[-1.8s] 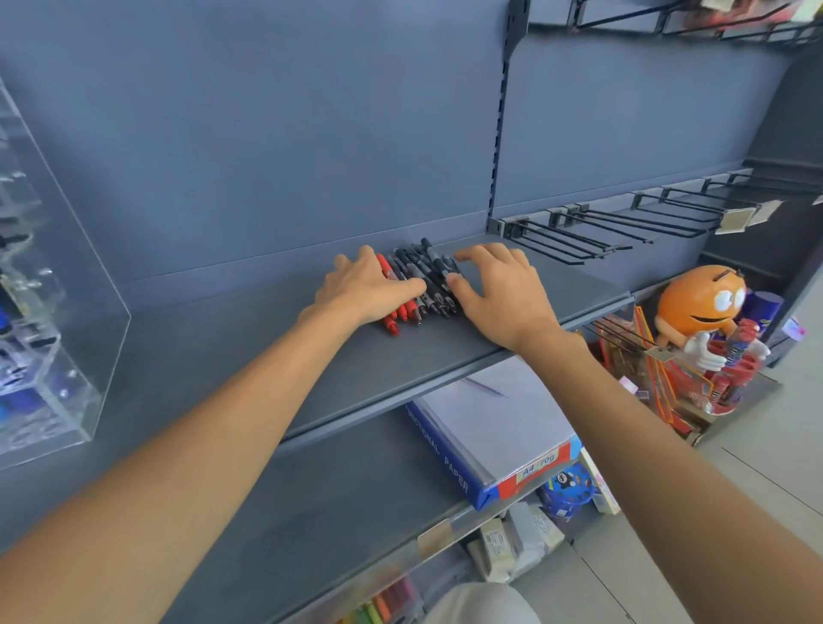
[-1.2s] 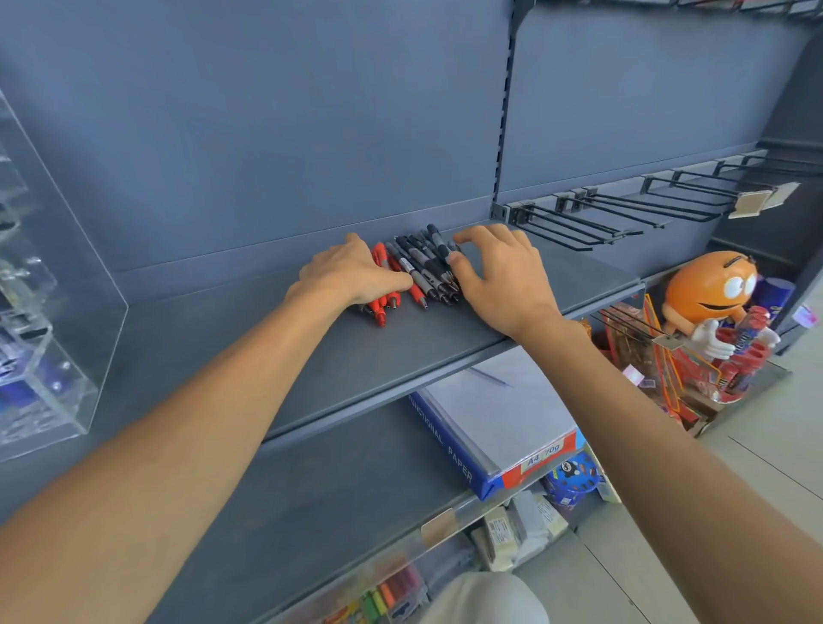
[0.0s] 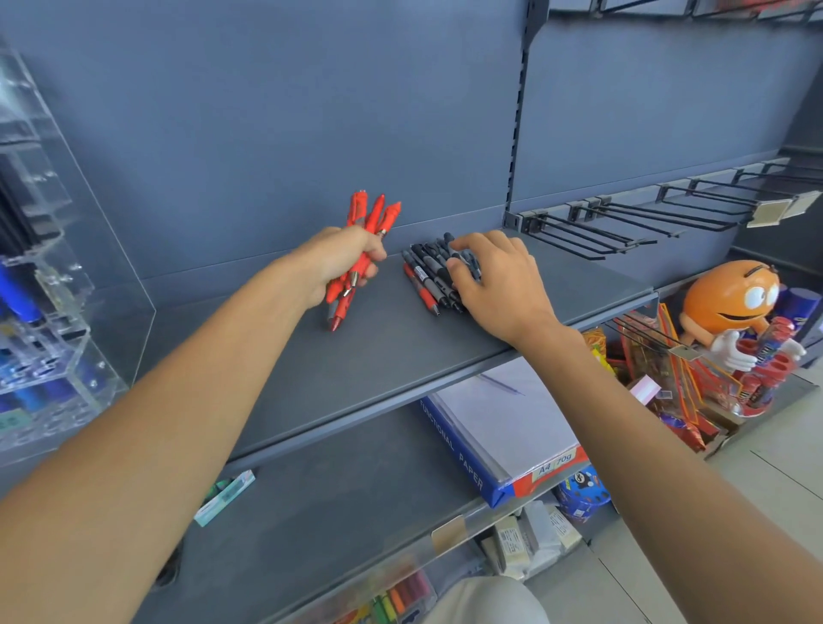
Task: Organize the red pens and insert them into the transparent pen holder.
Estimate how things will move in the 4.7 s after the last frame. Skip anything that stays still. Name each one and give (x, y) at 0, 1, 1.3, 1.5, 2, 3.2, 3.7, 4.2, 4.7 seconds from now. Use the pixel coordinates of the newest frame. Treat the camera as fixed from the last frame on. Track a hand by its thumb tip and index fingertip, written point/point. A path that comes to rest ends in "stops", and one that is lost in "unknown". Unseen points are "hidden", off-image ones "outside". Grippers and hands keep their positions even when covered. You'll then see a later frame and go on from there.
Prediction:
bunch of red pens: (359, 257) (393, 266) (398, 266) (400, 265) (356, 270) (201, 307) (52, 310) outside outside
left hand: (382, 256)/(380, 253) (427, 282)/(398, 283) (433, 279)/(401, 284) (434, 287)/(401, 288) (367, 284)/(356, 289) (246, 330)/(250, 302) (113, 326)/(131, 304) outside outside
right hand: (455, 258)/(455, 245) (461, 268)/(463, 254) (472, 265)/(476, 253) (473, 271)/(478, 259) (454, 286)/(463, 257) (280, 295)/(295, 271) (154, 267)/(158, 265) outside outside

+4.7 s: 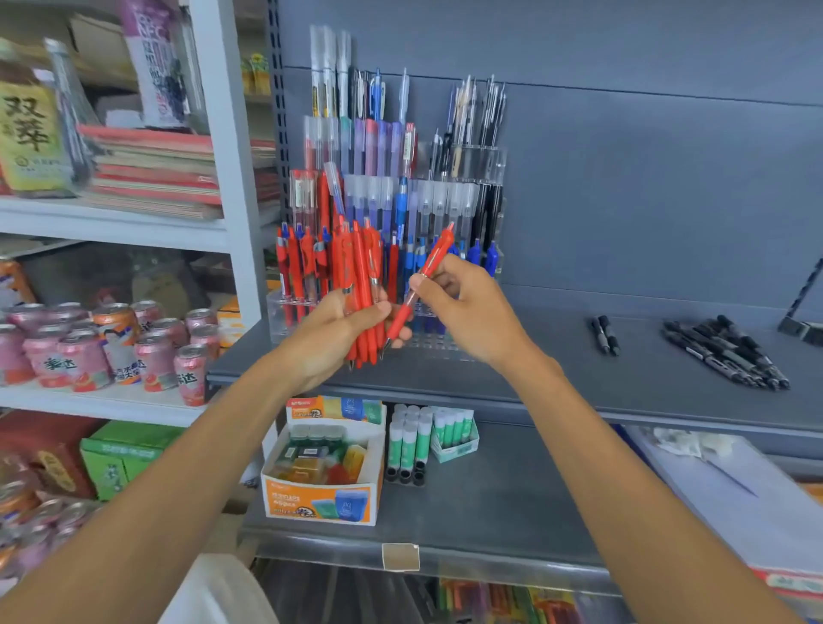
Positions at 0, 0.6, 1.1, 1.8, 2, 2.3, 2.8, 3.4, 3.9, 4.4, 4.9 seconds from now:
bunch of red pens: (361, 292) (325, 271) (329, 280) (357, 287) (371, 291) (377, 300) (354, 288) (365, 281) (371, 283) (381, 291) (394, 293)
red pen with clear barrel: (420, 283) (422, 248) (408, 273) (406, 280) stops
red pen with clear barrel: hidden hidden hidden hidden (402, 278) (420, 286) (468, 242) (428, 266) (419, 283) stops
solid red pen: hidden hidden hidden hidden hidden hidden hidden hidden hidden (409, 290) (446, 277)
left hand: (390, 305)/(398, 302) (351, 271)/(350, 295) (354, 286)/(362, 281) (379, 293)/(391, 288) (399, 303)/(411, 312) (402, 307)/(416, 307) (380, 288)/(384, 305) (387, 303)/(399, 285) (388, 291)/(399, 277) (406, 300)/(416, 304) (413, 303)/(428, 289)
right hand: (413, 278)/(416, 292) (416, 246)/(419, 256) (399, 278)/(417, 289) (407, 266)/(412, 292) (400, 274)/(401, 285) (411, 287)/(418, 300) (462, 244)/(459, 253) (418, 265)/(428, 273) (411, 286)/(420, 290) (404, 287)/(418, 293) (442, 273)/(447, 288)

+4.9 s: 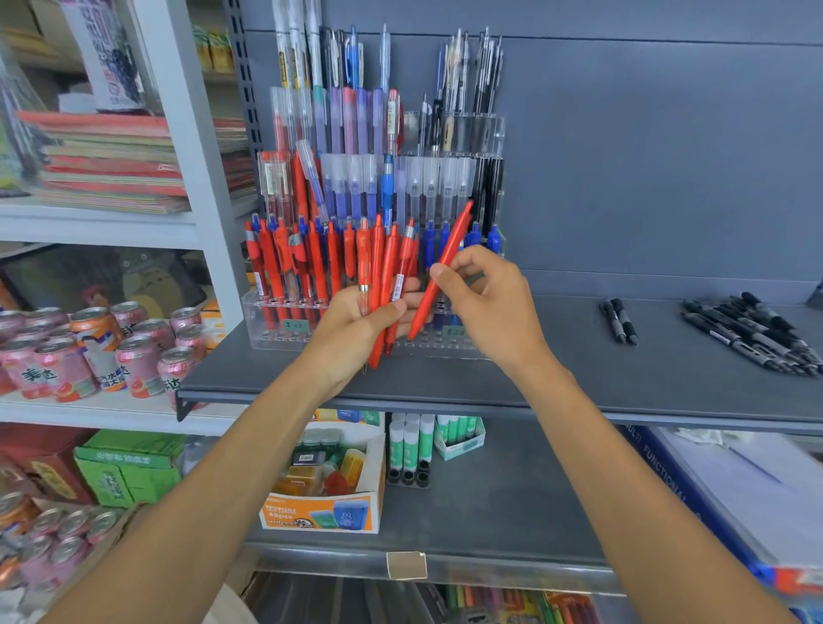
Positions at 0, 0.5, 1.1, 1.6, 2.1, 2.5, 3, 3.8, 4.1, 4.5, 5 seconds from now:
bunch of red pens: (382, 289) (366, 286) (362, 282) (373, 286) (395, 288) (394, 292) (370, 280) (365, 274) (361, 269) (353, 274) (367, 277)
solid red pen: (440, 270) (464, 236) (429, 270) (426, 278) stops
red pen with grey trim: hidden hidden hidden hidden hidden (425, 273) (470, 245) (471, 232) (446, 272) (445, 273) (442, 279)
left hand: (405, 300)/(421, 283) (389, 293)/(405, 276) (380, 296)/(403, 274) (395, 291)/(407, 274) (418, 295)/(425, 277) (422, 296)/(433, 280) (394, 280)/(410, 277) (373, 283)/(390, 275) (368, 271)/(382, 268) (365, 281)/(372, 284) (368, 302)/(372, 293)
right hand: (435, 264)/(442, 281) (465, 238)/(457, 247) (423, 269)/(434, 281) (429, 281)/(431, 275) (421, 305)/(414, 310) (421, 310)/(418, 313) (458, 280)/(459, 271) (457, 251)/(462, 254) (435, 285)/(447, 289) (436, 270)/(450, 288) (433, 280)/(450, 297)

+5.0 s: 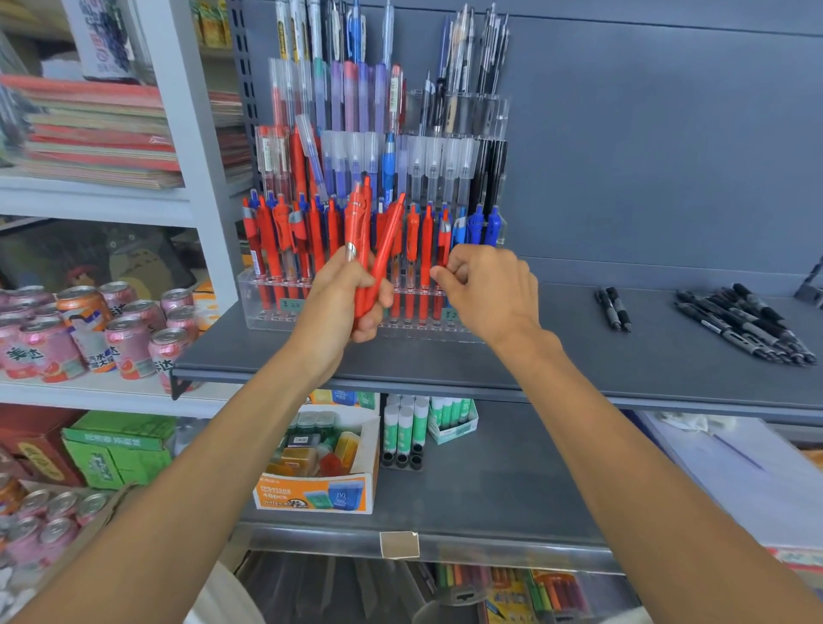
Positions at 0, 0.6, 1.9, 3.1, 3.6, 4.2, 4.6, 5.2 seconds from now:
bunch of red pens: (368, 257) (398, 262) (402, 240) (397, 250) (404, 258) hidden hidden hidden
solid red pen: hidden (427, 271) (494, 216) (458, 260) stops
solid red pen: hidden hidden hidden hidden hidden (463, 272) (523, 236) (475, 254)
red pen with clear barrel: hidden hidden hidden hidden hidden (432, 268) (419, 259) (414, 259)
left hand: (368, 282)/(372, 274) (414, 284)/(425, 275) (409, 264)/(420, 260) (402, 272)/(416, 259) (407, 278)/(422, 268) (445, 299)/(457, 279) (427, 281)/(449, 285) (402, 289)/(411, 279)
right hand: (433, 263)/(450, 280) (428, 267)/(431, 282) (490, 222)/(486, 228) (456, 262)/(462, 277) (459, 263)/(459, 281) (456, 274)/(464, 286) (514, 244)/(515, 249) (471, 268)/(472, 270)

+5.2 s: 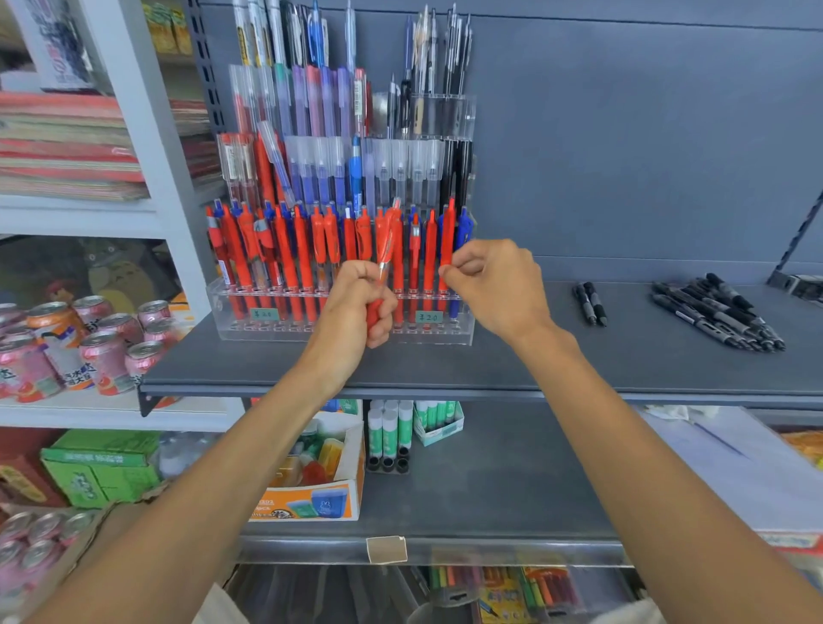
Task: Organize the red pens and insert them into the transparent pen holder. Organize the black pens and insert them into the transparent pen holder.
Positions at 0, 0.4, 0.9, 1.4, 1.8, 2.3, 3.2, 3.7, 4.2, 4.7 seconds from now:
red pen with clear barrel: (383, 262) (384, 263) (422, 268) (487, 256) (488, 231) (461, 266) stops
left hand: (373, 293)/(380, 283) (378, 292)/(383, 286) (413, 295)/(421, 284) (433, 311)/(453, 290) (429, 334)/(451, 303) (426, 337)/(448, 324) (607, 350)/(615, 318) (623, 311)/(626, 294) (688, 291)/(686, 302) (767, 314)/(686, 281)
right hand: (442, 269)/(444, 271) (440, 262)/(449, 272) (457, 261)/(449, 271) (478, 258)/(483, 267) (485, 233)/(484, 244) (457, 269)/(466, 274) (675, 340)/(689, 308) (760, 322)/(768, 301) (783, 308)/(781, 299) (780, 321)/(785, 305)

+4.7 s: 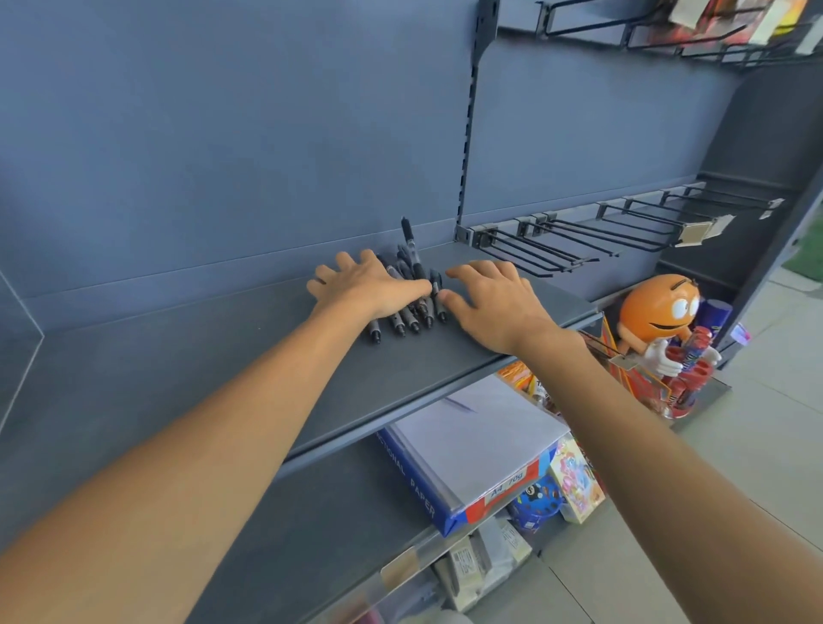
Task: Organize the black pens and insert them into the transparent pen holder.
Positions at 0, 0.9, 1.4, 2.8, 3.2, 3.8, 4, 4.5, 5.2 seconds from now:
bunch of black pens: (404, 291) (363, 282) (324, 276) (226, 226) (137, 240) outside hidden hidden hidden
left hand: (431, 285)/(365, 261) (358, 305)/(329, 269) (306, 302)/(297, 302) (260, 247)/(247, 233) (201, 267)/(176, 244) outside outside unknown
right hand: (442, 290)/(449, 268) (424, 287)/(427, 268) (409, 294)/(417, 275) (303, 157)/(277, 175) (156, 175)/(183, 185) outside outside unknown

